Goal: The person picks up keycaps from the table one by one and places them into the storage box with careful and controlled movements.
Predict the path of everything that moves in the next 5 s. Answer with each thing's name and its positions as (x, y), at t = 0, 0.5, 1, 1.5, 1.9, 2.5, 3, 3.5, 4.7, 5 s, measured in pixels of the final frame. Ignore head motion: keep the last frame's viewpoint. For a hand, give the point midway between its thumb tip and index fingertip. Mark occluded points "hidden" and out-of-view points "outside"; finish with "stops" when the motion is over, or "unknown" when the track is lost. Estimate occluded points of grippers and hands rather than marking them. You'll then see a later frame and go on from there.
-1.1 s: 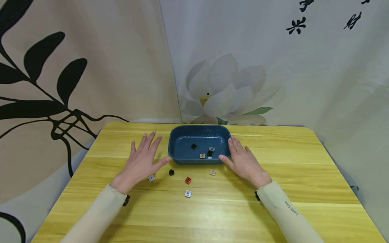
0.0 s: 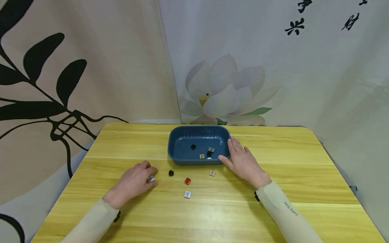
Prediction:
white keycap: (151, 179) (150, 178) (156, 172) (171, 160) (183, 151) (191, 148) hidden hidden (196, 149) (196, 149)
left hand: (153, 177) (150, 179) (154, 172) (171, 158) (182, 153) (190, 149) (194, 148) (195, 148) (169, 146) (163, 151)

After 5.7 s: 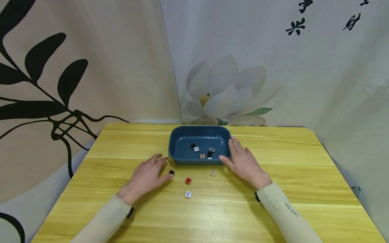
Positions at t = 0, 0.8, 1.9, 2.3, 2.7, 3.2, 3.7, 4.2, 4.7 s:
black keycap: (172, 173) (172, 174) (173, 172) (176, 169) (180, 164) (189, 152) (191, 148) (191, 145) hidden
left hand: (166, 167) (171, 177) (172, 173) (175, 171) (179, 166) (187, 154) (191, 148) stops

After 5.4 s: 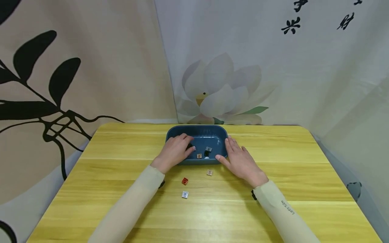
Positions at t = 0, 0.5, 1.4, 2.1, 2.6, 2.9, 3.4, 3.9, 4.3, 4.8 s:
white keycap: (185, 194) (185, 194) hidden hidden (185, 193) (186, 186) (190, 173) hidden hidden hidden
left hand: (190, 145) (189, 157) (196, 196) (186, 198) (180, 197) (181, 195) (187, 179) (188, 158) (184, 143) (182, 140)

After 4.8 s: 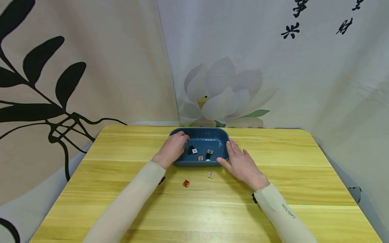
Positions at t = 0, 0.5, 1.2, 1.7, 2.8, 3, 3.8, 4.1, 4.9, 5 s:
left hand: (184, 142) (183, 143) (189, 141) (193, 154) (193, 187) (192, 188) (183, 186) (183, 185) (192, 169) (194, 166)

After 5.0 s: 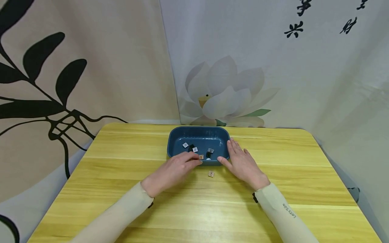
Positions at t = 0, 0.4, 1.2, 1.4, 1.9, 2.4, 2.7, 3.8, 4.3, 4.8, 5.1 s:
left hand: (194, 166) (197, 155) (201, 143) (202, 143) (203, 143) (205, 145) (205, 142) (213, 179) (213, 183) (205, 180) (202, 181)

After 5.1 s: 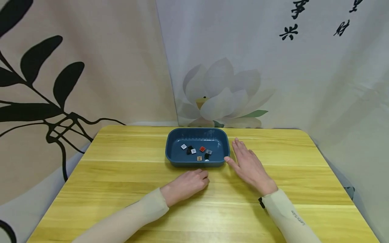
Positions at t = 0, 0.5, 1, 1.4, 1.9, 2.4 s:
left hand: (201, 182) (193, 175) (186, 164) (187, 153) (193, 150) (194, 151)

